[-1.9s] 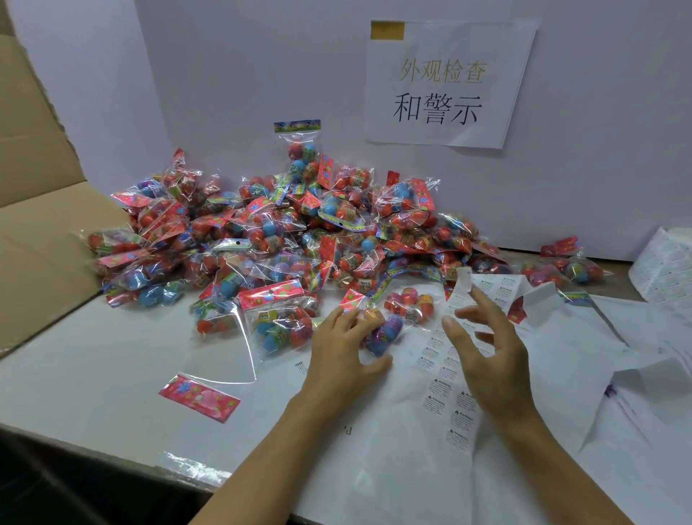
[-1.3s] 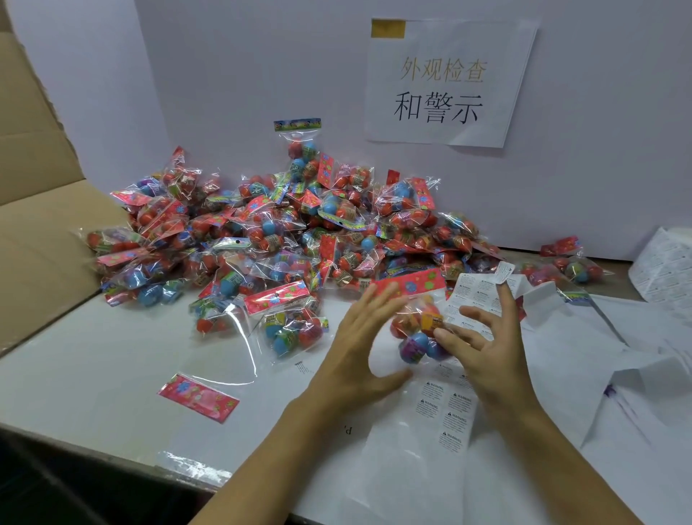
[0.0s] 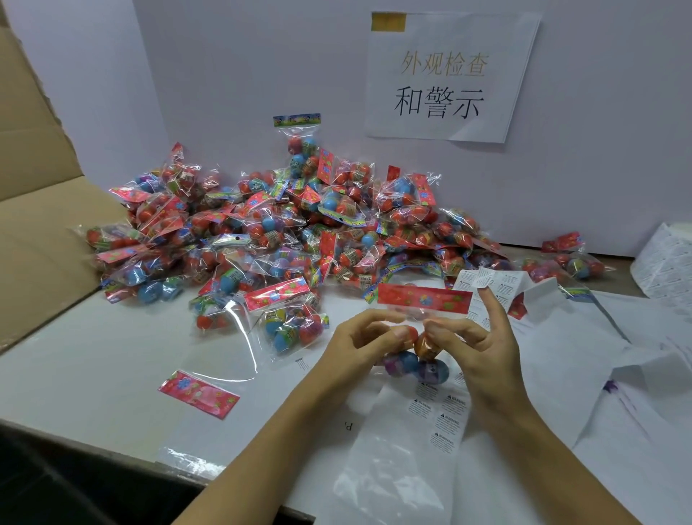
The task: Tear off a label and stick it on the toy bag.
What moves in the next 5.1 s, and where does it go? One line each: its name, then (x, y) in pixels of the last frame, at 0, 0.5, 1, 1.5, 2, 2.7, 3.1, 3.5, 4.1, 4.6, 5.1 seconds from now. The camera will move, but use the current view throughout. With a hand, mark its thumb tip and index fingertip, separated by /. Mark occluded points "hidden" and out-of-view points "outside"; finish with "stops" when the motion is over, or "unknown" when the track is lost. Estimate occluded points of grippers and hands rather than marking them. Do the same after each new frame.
clear toy bag with red header and orange, purple and blue balls: (417, 341) (409, 328) (391, 312) (390, 313) (387, 313) (384, 312) stops
small white warning label: (482, 279) (488, 285) (438, 310) (409, 343) (409, 344) (408, 341) (407, 339) (406, 344) (405, 348) (405, 347) (403, 340)
left hand: (407, 330)/(408, 322) (424, 364)/(414, 331) (403, 347)/(398, 313) (394, 348)/(399, 316) (413, 355)/(395, 316) (407, 350)/(388, 321) (407, 351)/(389, 316) (404, 336)/(389, 309) (408, 341)/(392, 319) (394, 344)/(387, 322) (411, 350)/(389, 315)
right hand: (429, 329)/(475, 281) (445, 308)/(482, 285) (434, 322)/(434, 330) (415, 342)/(420, 350) (414, 344)/(420, 351) (413, 339)/(421, 344) (418, 332)/(423, 335) (425, 329)/(417, 326) (411, 339)/(412, 335) (422, 336)/(413, 334) (411, 347)/(409, 325)

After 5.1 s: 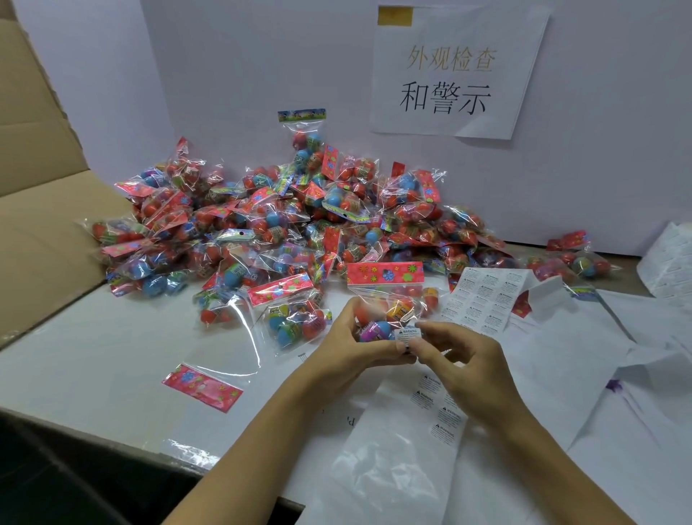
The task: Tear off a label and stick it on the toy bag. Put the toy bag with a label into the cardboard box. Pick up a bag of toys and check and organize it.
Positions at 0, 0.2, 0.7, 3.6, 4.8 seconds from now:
clear toy bag with red header and blue, green and red balls: (290, 315) (290, 315) (290, 315) (290, 315) (340, 292)
long white strip of label backing paper: (435, 390) (435, 390) (435, 390) (435, 390) (478, 365)
left hand: (415, 346)/(393, 312) (410, 348)/(391, 309) (409, 337)/(395, 307) (417, 357)/(412, 335) (369, 317)/(348, 279)
right hand: (415, 344)/(413, 322) (412, 342)/(414, 323) (419, 335)/(411, 330) (531, 343)/(530, 349) (437, 341)/(461, 310)

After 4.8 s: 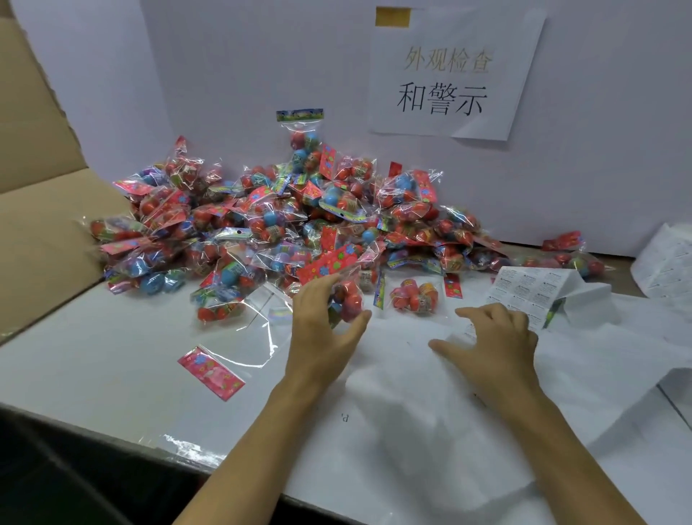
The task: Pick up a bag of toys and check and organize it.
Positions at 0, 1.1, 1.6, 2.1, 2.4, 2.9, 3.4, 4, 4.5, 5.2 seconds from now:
clear toy bag with red header and blue, green and red balls: (335, 290) (384, 314) (393, 339) (402, 336) (401, 335) (391, 309) (404, 302) (397, 317) (388, 311) (393, 295)
long white strip of label backing paper: (470, 363) (503, 349) stops
left hand: (364, 315)/(343, 278) (372, 296)/(374, 306) (383, 320)/(373, 307) (398, 320)/(399, 330) (396, 321)/(398, 330) (385, 312)/(387, 314) (393, 325)/(395, 307) (384, 312)/(390, 318) (375, 309)/(369, 321) (379, 293)/(395, 306)
right hand: (432, 339)/(456, 310) (402, 330)/(412, 314) (399, 329)/(392, 336) (407, 322)/(403, 336) (406, 321)/(403, 337) (422, 311)/(427, 310) (404, 329)/(414, 312) (417, 316)/(408, 312) (412, 324)/(402, 312) (397, 328)/(397, 331)

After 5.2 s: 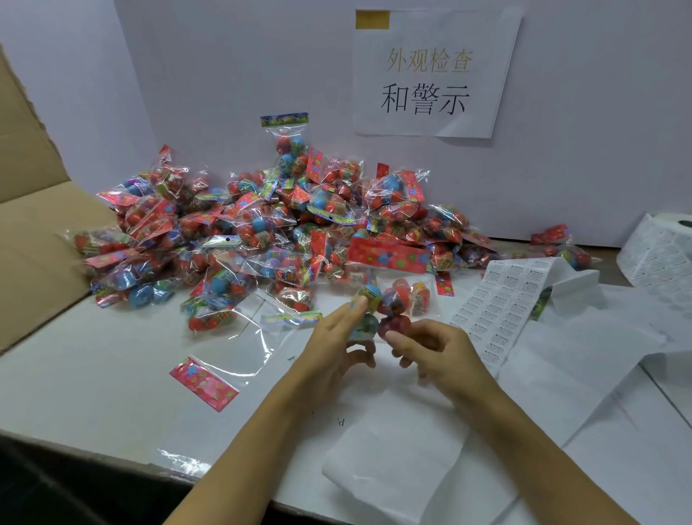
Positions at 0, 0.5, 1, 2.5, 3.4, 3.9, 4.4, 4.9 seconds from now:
clear toy bag with red header and blue, green and red balls: (383, 297) (381, 296) (392, 301) (387, 299) (389, 305) (393, 330) (392, 350) (395, 344)
left hand: (369, 295)/(386, 308) (389, 331)/(386, 327) (390, 335)/(397, 334) (380, 320)/(380, 341) (364, 314)/(389, 319) (386, 321)/(388, 330) (381, 330)/(387, 331) (390, 327)/(388, 327)
right hand: (389, 329)/(389, 333) (399, 324)/(394, 341) (395, 331)/(393, 353) (408, 313)/(391, 342) (441, 290)/(399, 338) (408, 315)/(395, 334) (397, 331)/(394, 343) (399, 326)/(396, 343)

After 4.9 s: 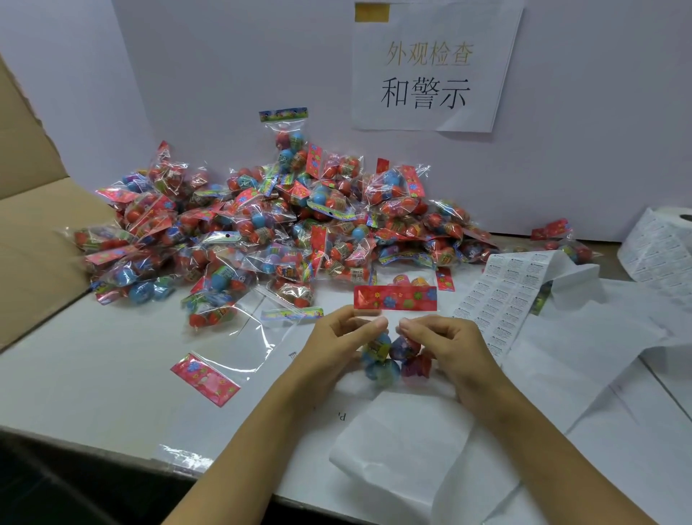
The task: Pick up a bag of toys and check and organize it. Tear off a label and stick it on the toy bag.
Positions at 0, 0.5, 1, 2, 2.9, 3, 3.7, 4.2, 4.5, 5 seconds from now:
clear toy bag with red header and blue, green and red balls: (396, 339) (362, 308) (344, 299) (344, 299) (344, 299) (344, 299) (344, 299) (344, 299) (344, 299) (375, 303)
small white warning label: hidden hidden hidden hidden hidden hidden hidden (388, 333) (419, 311) (461, 261)
long white strip of label backing paper: (492, 344) (492, 344) (492, 344) (435, 358) (409, 351) (409, 351) (428, 350) (404, 357) (423, 358) (423, 358)
left hand: (391, 322)/(388, 322) (356, 312)/(337, 300) (427, 385)/(401, 355) (398, 358)/(392, 352) (395, 349)/(387, 328) (393, 348)/(386, 330) (422, 360)/(413, 361) (388, 319)/(400, 326) (396, 337)/(386, 319) (358, 323)/(371, 310)
right hand: (400, 321)/(397, 338) (456, 286)/(442, 297) (466, 285)/(449, 295) (435, 305)/(429, 306) (388, 345)/(395, 338) (392, 342)/(397, 337) (441, 302)/(443, 301) (386, 335)/(391, 312) (423, 310)/(423, 315) (413, 303)/(462, 260)

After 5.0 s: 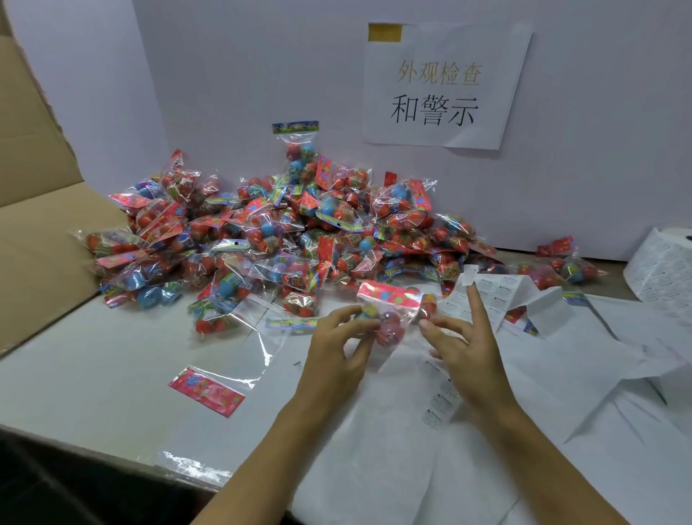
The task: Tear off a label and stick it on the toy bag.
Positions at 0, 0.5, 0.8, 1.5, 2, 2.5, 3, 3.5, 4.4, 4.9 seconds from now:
clear toy bag with red header and blue, green and red balls: (384, 316) (351, 274) (413, 310) (399, 345) (405, 335) (369, 310) (374, 313) (373, 318) stops
small white warning label: (468, 276) (432, 290) (491, 287) (458, 290) (468, 292) (429, 316) (401, 342) stops
left hand: (363, 335)/(377, 322) (343, 308)/(347, 289) (391, 338)/(392, 313) (387, 335)/(385, 335) (417, 366)/(405, 334) (395, 347)/(379, 312) (388, 339)/(385, 315) (399, 354)/(386, 318) (400, 345)/(383, 315) (391, 334)/(380, 319)
right hand: (420, 317)/(469, 275) (383, 372)/(436, 286) (432, 314)/(488, 279) (409, 338)/(452, 291) (420, 328)/(465, 291) (434, 317)/(432, 317) (405, 339)/(409, 341) (404, 341)/(409, 343) (430, 325)/(432, 317) (410, 333)/(401, 337)

